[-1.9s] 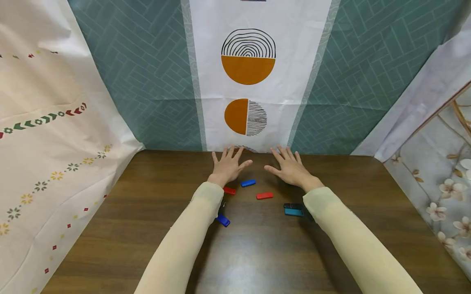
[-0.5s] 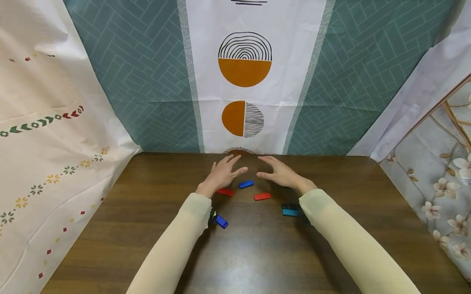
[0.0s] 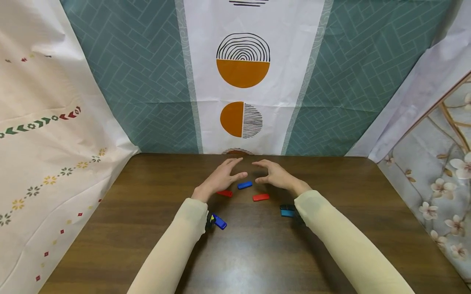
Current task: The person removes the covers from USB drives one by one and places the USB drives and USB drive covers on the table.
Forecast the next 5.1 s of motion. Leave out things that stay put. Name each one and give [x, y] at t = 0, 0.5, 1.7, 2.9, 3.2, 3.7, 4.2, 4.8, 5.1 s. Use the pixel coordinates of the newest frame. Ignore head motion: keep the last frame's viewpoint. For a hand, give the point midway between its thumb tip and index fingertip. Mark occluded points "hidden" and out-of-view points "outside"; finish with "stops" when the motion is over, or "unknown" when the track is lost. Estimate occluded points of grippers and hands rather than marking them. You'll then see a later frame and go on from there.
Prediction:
blue USB drive: [247, 185] [247, 185] [247, 185] [245, 185] [245, 185] [246, 184] [249, 180] [257, 180] [260, 180]
blue USB cover: [240, 187] [240, 187] [240, 187] [240, 185] [240, 185] [240, 184] [244, 179] [250, 179] [252, 180]
left hand: [242, 166] [242, 170] [239, 180] [239, 180] [239, 180] [239, 179] [242, 178] [247, 178] [251, 179]
right hand: [252, 172] [248, 177] [243, 184] [245, 185] [244, 185] [244, 186] [248, 181] [255, 182] [257, 184]

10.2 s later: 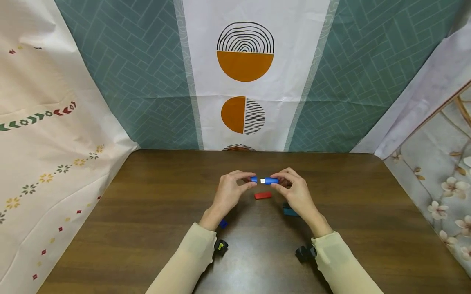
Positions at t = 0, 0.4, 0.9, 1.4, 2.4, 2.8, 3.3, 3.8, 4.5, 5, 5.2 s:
blue USB drive: [271, 181] [271, 180] [268, 176] [267, 172] [264, 167] [264, 165] [261, 165] [256, 170] [251, 175] stops
blue USB cover: [254, 180] [252, 180] [250, 175] [247, 171] [246, 165] [245, 163] [244, 163] [237, 169] [238, 174] stops
left hand: [254, 180] [253, 180] [249, 175] [247, 172] [246, 166] [245, 164] [243, 164] [237, 171] [237, 176] stops
right hand: [268, 182] [269, 182] [266, 178] [265, 173] [262, 168] [261, 166] [259, 165] [254, 170] [250, 176] stops

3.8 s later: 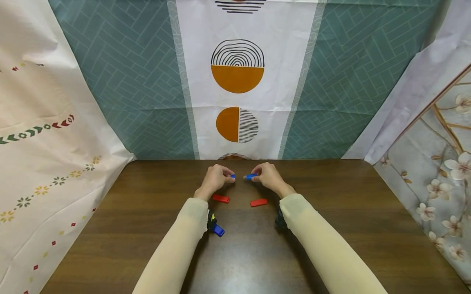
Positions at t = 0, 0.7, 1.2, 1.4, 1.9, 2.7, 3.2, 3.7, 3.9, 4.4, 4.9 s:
blue USB drive: [251, 176] [246, 182] stops
left hand: [232, 178] [232, 183] [232, 183] [232, 183] [232, 183] [232, 181] [234, 179] [238, 179] [239, 179] [243, 181] [245, 184]
right hand: [249, 177] [245, 183] [242, 184] [242, 185] [242, 184] [243, 182] [248, 180] [252, 182] [252, 185] [254, 189] [255, 195]

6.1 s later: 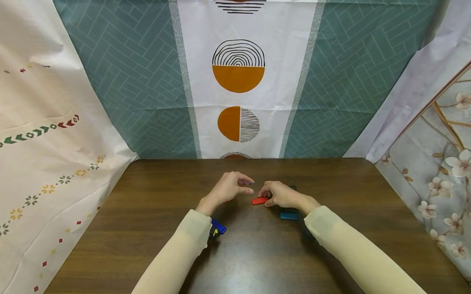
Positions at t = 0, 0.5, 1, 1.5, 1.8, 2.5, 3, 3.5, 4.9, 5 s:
left hand: [252, 187] [253, 189] [255, 187] [255, 189] [255, 189] [255, 193] stops
right hand: [259, 203] [260, 203] [261, 199] [260, 196] [261, 196] [262, 198] [263, 200] [262, 200] [265, 195] [265, 195]

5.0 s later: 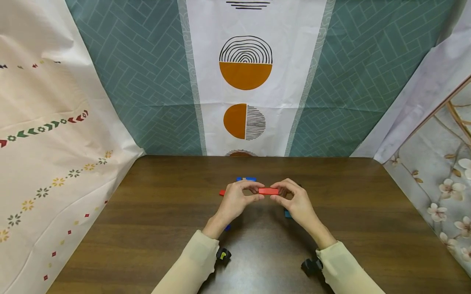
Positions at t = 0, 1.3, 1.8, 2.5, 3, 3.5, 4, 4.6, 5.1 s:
red USB cover: [261, 191] [262, 190] [262, 189] [261, 189] [262, 190] [261, 190] [259, 188] [256, 186] [250, 184]
left hand: [262, 193] [262, 192] [262, 192] [262, 192] [262, 192] [262, 192] [260, 190] [257, 186] [250, 184]

